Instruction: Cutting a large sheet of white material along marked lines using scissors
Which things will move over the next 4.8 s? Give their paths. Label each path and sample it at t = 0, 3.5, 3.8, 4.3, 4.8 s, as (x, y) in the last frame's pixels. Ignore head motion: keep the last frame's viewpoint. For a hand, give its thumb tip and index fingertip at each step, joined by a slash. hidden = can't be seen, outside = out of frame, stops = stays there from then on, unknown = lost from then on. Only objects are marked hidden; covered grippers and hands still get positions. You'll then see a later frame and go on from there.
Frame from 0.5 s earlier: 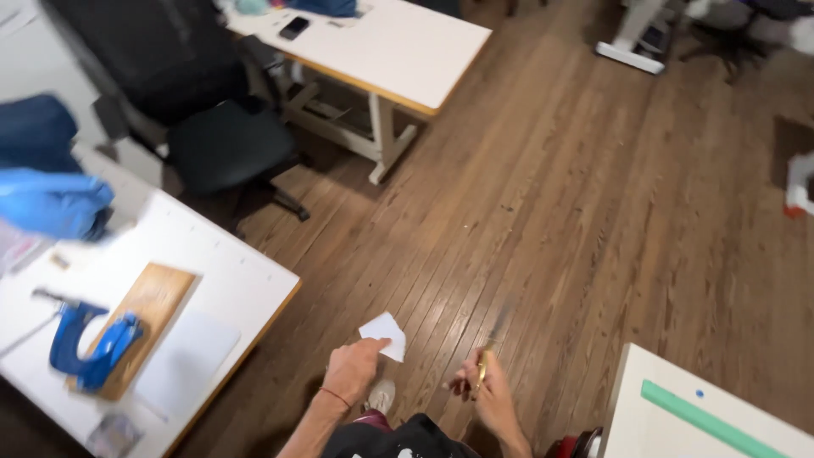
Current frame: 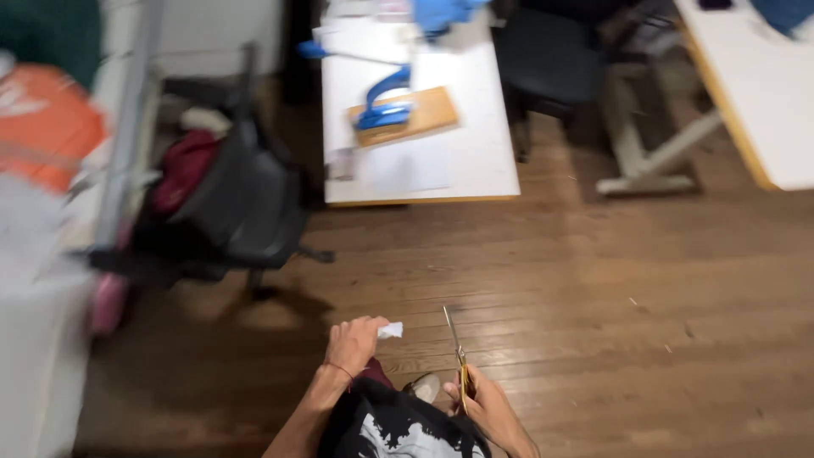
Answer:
gold-handled scissors: (460, 358) outside outside outside outside
right hand: (444, 384)/(456, 392) outside outside outside outside

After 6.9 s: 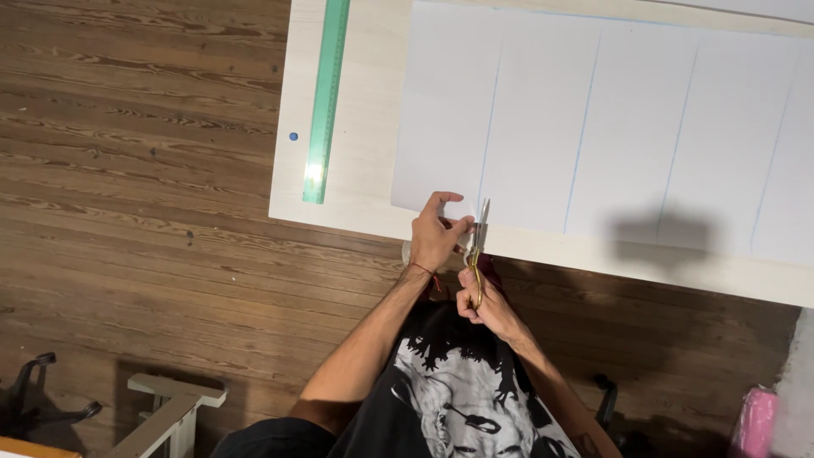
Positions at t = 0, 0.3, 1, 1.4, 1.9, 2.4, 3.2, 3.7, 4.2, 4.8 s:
gold-handled scissors: (474, 249) (474, 247) (472, 245) (472, 241) (474, 239) (476, 232) (475, 221) (478, 209) stops
left hand: (476, 221)/(465, 200) (471, 221)/(459, 200) (470, 220)/(460, 199) (470, 221)/(461, 200) (468, 225)/(460, 203) (466, 225)/(458, 204) (464, 227)/(457, 205) (463, 227)/(457, 204) (470, 253)/(476, 220) (482, 271)/(482, 223)
right hand: (467, 268)/(456, 287) (465, 268)/(455, 287) (464, 269)/(452, 281) (463, 267)/(451, 277) (464, 258)/(451, 267) (467, 243)/(456, 261) (463, 227)/(451, 249) (469, 219)/(458, 241) (484, 214)/(470, 241) (471, 212)/(459, 232)

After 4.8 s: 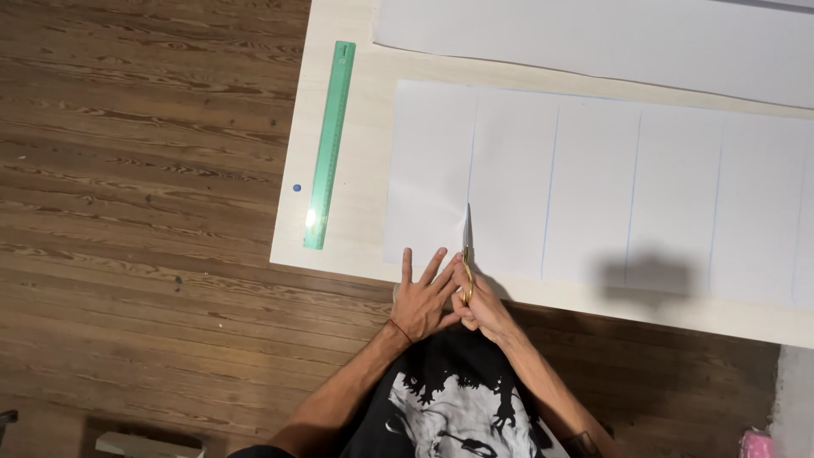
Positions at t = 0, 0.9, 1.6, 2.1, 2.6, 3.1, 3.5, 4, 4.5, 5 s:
gold-handled scissors: (467, 252) (468, 231) (470, 212) (471, 199) (472, 183) (473, 165) (475, 150) (479, 123) (478, 114) (491, 261)
white rectangular piece: hidden hidden hidden hidden hidden hidden hidden (429, 172) (429, 172) (406, 167)
left hand: (470, 312)/(468, 266) (468, 310)/(468, 267) (468, 311)/(468, 269) (466, 310)/(469, 266) (464, 310)/(470, 266) (463, 309)/(469, 266) (464, 309)/(470, 265) (463, 309)/(470, 266) (463, 314)/(467, 263) (448, 307)/(448, 256)
right hand: (458, 256)/(447, 275) (462, 238)/(454, 263) (461, 221)/(457, 241) (462, 207)/(457, 226) (464, 188)/(461, 212) (468, 167)/(465, 193) (470, 151)/(466, 177) (472, 125)/(469, 152) (471, 116)/(471, 146) (504, 278)/(488, 298)

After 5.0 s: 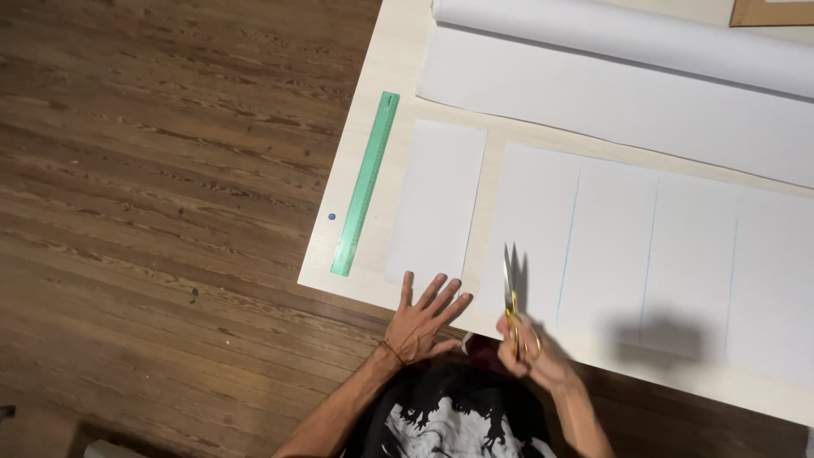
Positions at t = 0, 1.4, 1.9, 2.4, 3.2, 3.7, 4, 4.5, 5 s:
gold-handled scissors: (511, 303) hidden (620, 290) (595, 304) (568, 320) (573, 345) (576, 361) (559, 351) (551, 334)
left hand: (465, 344)/(470, 294) outside outside outside (513, 397)/(494, 359) (550, 327)/(526, 306) (538, 316)/(525, 302) (542, 301)/(527, 300) (550, 308)/(540, 318)

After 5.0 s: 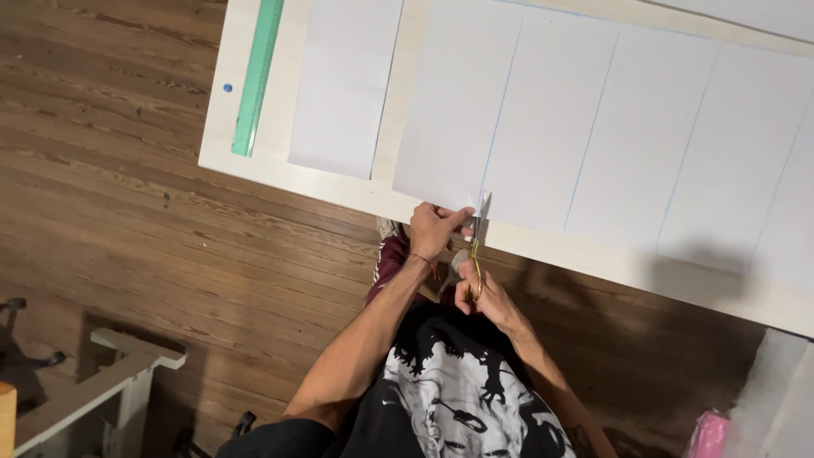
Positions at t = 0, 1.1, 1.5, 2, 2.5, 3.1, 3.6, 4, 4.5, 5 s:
gold-handled scissors: (476, 239) (471, 240) (472, 237) (474, 233) (475, 224) (476, 214) (482, 199) (482, 192) (483, 189) (487, 179)
left hand: (472, 211)/(463, 222) (470, 210)/(462, 221) (469, 210)/(461, 221) (468, 211)/(460, 223) (466, 212)/(459, 221) (464, 215)/(458, 223) (465, 215)/(458, 225) (464, 220)/(459, 234) (480, 250)/(484, 212) (479, 265)/(486, 212)
right hand: (468, 259)/(455, 282) (461, 253)/(446, 269) (459, 255)/(446, 272) (462, 245)/(447, 260) (465, 237)/(449, 247) (468, 223)/(454, 242) (473, 206)/(458, 226) (475, 200)/(458, 224) (481, 194)/(465, 220) (475, 182)/(463, 212)

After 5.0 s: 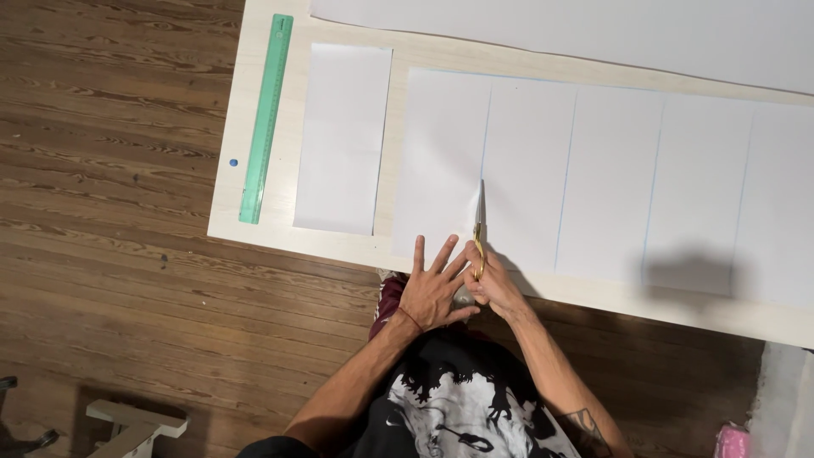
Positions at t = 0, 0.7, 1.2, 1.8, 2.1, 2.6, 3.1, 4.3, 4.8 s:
gold-handled scissors: (478, 229) (481, 205) (483, 189) (486, 168) (487, 155) (489, 133) (490, 115) (543, 172) (542, 173)
white rectangular piece: hidden hidden hidden hidden hidden hidden (439, 165) (358, 140) (341, 150)
left hand: (480, 309)/(481, 258) (480, 313)/(483, 261) (479, 315)/(484, 259) (477, 314)/(485, 258) (477, 314)/(485, 258) (477, 313)/(485, 258) (475, 313)/(484, 258) (344, 222)/(357, 206) (321, 225)/(335, 204)
right hand: (468, 234)/(459, 261) (471, 211)/(464, 234) (474, 193)/(468, 215) (478, 172)/(472, 194) (480, 158)/(477, 182) (481, 134)/(479, 159) (480, 115)/(480, 143) (526, 184)/(514, 199) (527, 182)/(515, 199)

